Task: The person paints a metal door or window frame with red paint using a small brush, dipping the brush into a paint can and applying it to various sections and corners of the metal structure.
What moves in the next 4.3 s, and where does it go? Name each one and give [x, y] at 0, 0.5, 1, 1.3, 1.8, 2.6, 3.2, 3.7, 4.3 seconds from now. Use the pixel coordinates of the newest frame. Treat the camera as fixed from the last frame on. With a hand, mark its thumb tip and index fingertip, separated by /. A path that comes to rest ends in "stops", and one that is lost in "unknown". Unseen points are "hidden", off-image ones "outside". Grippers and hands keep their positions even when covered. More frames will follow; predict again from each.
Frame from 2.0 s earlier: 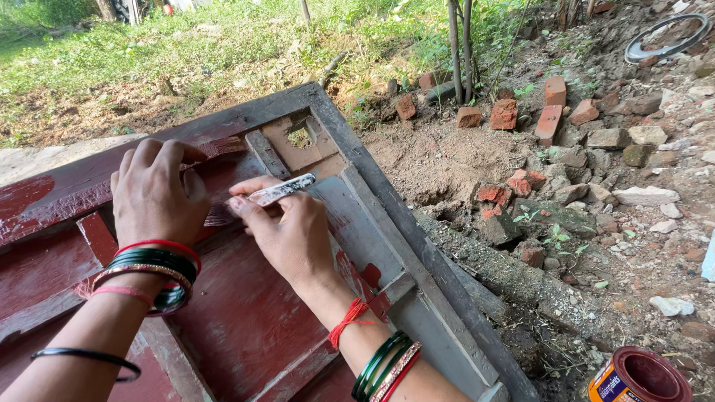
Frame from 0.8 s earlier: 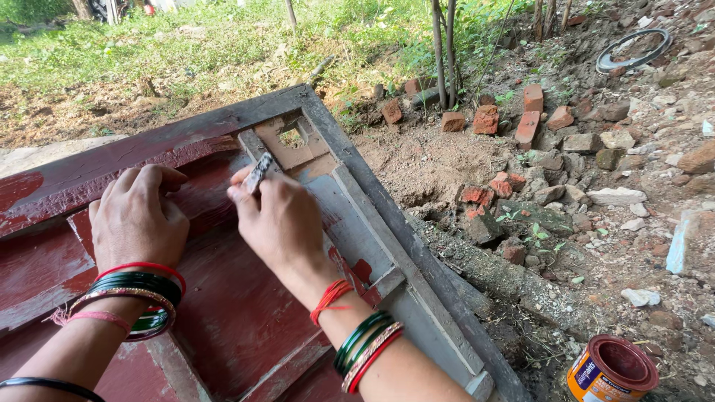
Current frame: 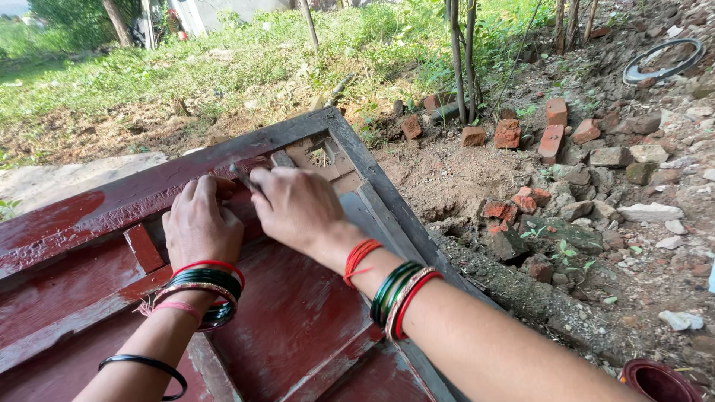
small paintbrush: [242, 176] [281, 153] [292, 169] [264, 185] [279, 190] [269, 189] [271, 168] [266, 166] [276, 169]
left hand: [221, 207]/[225, 190] [200, 205]/[209, 191] [206, 210]/[212, 191] [216, 207]/[219, 188] [211, 208]/[214, 185] [213, 205]/[216, 183] [218, 203]/[221, 181] stops
right hand: [257, 192]/[262, 192] [274, 163]/[281, 162] [277, 175]/[278, 168] [239, 194]/[245, 188] [261, 194]/[265, 187] [251, 193]/[253, 188] [245, 176]/[250, 175] [245, 173]/[250, 176] [255, 174]/[261, 179]

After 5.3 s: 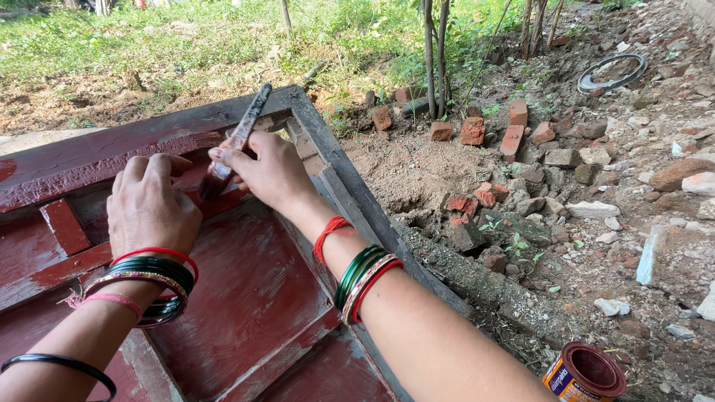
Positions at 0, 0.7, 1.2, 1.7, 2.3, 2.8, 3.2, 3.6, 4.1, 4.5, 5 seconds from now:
small paintbrush: [236, 143] [241, 121] [230, 156] [243, 144] [227, 140] [220, 141] [218, 139] [205, 142] [214, 144] [216, 148] [220, 145]
left hand: [176, 193]/[180, 168] [182, 186]/[182, 161] [185, 181]/[183, 155] [218, 174]/[196, 154] [165, 167]/[167, 145] [179, 180]/[180, 159] [184, 212]/[190, 189] [201, 209]/[198, 193] [194, 210]/[199, 190] [188, 209]/[195, 191] [187, 213]/[195, 194]
right hand: [217, 151]/[222, 157] [225, 135]/[232, 132] [221, 178]/[226, 174] [226, 154]/[229, 150] [204, 155]/[205, 155] [213, 165]/[226, 162] [206, 164]/[214, 159] [197, 166]/[212, 166] [213, 148]/[229, 159] [207, 174]/[211, 173] [216, 168]/[220, 171]

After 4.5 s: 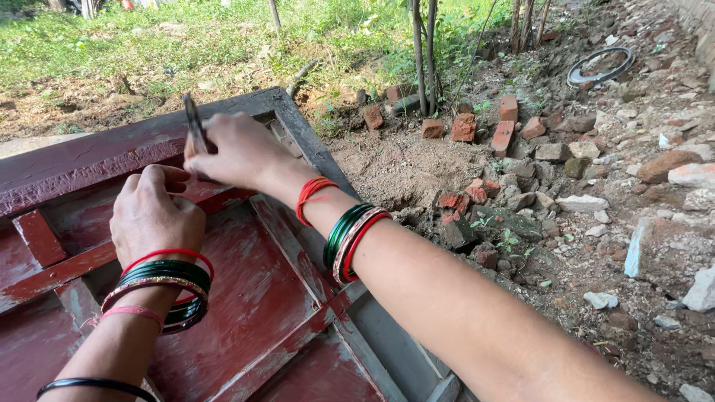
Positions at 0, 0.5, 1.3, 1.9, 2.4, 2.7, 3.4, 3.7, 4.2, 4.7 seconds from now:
small paintbrush: [198, 136] [202, 133] [212, 120] [206, 137] [198, 140] [206, 121] [206, 135] [197, 128] [216, 124] [218, 129]
left hand: [172, 199]/[178, 180] [171, 203]/[179, 184] [173, 204]/[180, 184] [173, 196]/[159, 172] [172, 198]/[164, 175] [172, 203]/[165, 177] [173, 202]/[163, 176] [174, 200]/[165, 176] [176, 204]/[172, 180] [179, 204]/[175, 181]
right hand: [190, 163]/[194, 162] [198, 157]/[204, 160] [219, 146]/[218, 153] [195, 159]/[188, 157] [191, 166]/[180, 164] [195, 140]/[190, 135] [198, 156]/[190, 156] [190, 154]/[184, 148] [218, 147]/[211, 158] [204, 153]/[197, 151]

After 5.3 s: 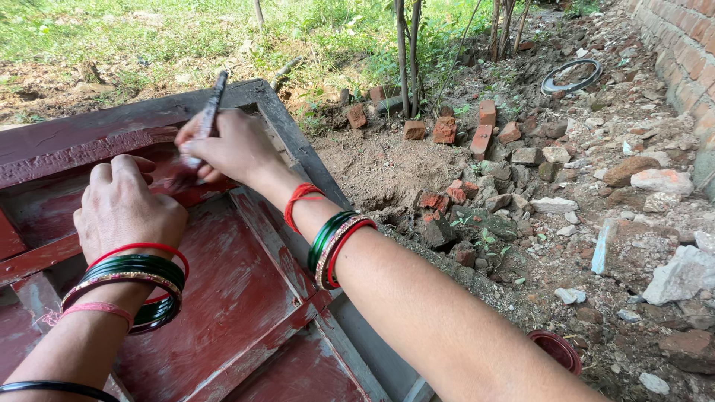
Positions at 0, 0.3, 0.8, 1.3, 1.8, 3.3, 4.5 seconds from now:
small paintbrush: [203, 130] [198, 130] [248, 111] [256, 137] [268, 156] [561, 332] [256, 43]
orange paint can: [553, 354] [553, 354] [553, 354] [553, 354] [553, 354] [537, 340] [267, 124]
left hand: [153, 191]/[141, 168] [154, 192]/[141, 170] [185, 183]/[165, 160] [191, 181]/[184, 157] [206, 182]/[195, 159] [501, 359]/[493, 309] [313, 130]/[234, 73]
right hand: [184, 142]/[178, 141] [182, 150]/[177, 146] [229, 122]/[228, 122] [237, 143]/[233, 140] [249, 162]/[243, 154] [551, 323]/[545, 330] [258, 86]/[269, 82]

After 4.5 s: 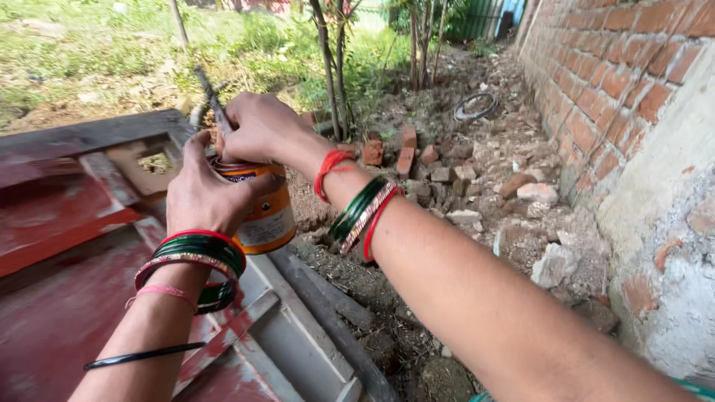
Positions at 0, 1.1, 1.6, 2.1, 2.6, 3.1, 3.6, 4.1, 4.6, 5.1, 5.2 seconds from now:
small paintbrush: [220, 115] [148, 192] [166, 217] [178, 225] [317, 216] [402, 262] [429, 335] [404, 329] [459, 322] [497, 332] [504, 317]
orange paint can: [252, 204] [155, 332] [156, 331] [170, 342] [273, 303] [411, 301] [435, 335] [407, 324] [455, 334] [481, 361] [486, 377]
left hand: [272, 183]/[202, 138] [167, 303]/[63, 266] [172, 300]/[61, 273] [187, 308]/[73, 273] [278, 285]/[192, 233] [397, 308]/[355, 253] [421, 347]/[399, 303] [393, 336]/[376, 315] [445, 344]/[435, 317] [466, 392]/[451, 318] [452, 372]/[443, 309]
right hand: [223, 148]/[232, 143] [123, 198]/[119, 187] [153, 244]/[140, 236] [170, 259]/[159, 252] [325, 206]/[318, 200] [390, 272]/[389, 269] [420, 336]/[419, 334] [399, 334]/[394, 326] [452, 321]/[452, 323] [489, 332]/[493, 334] [494, 315]/[497, 319]

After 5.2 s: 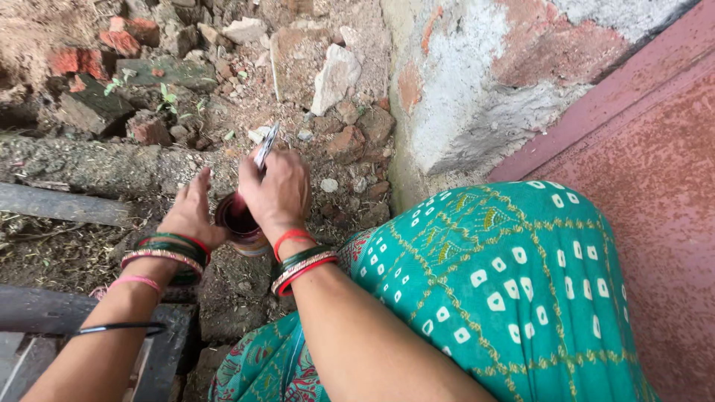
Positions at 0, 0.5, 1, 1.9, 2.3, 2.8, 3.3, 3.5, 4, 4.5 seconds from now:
small paintbrush: [260, 156] [124, 99] outside hidden outside outside outside outside hidden outside
left hand: [233, 232]/[201, 168] [76, 158]/outside outside unknown
right hand: [245, 158]/[254, 161] [123, 73]/[124, 85] outside unknown

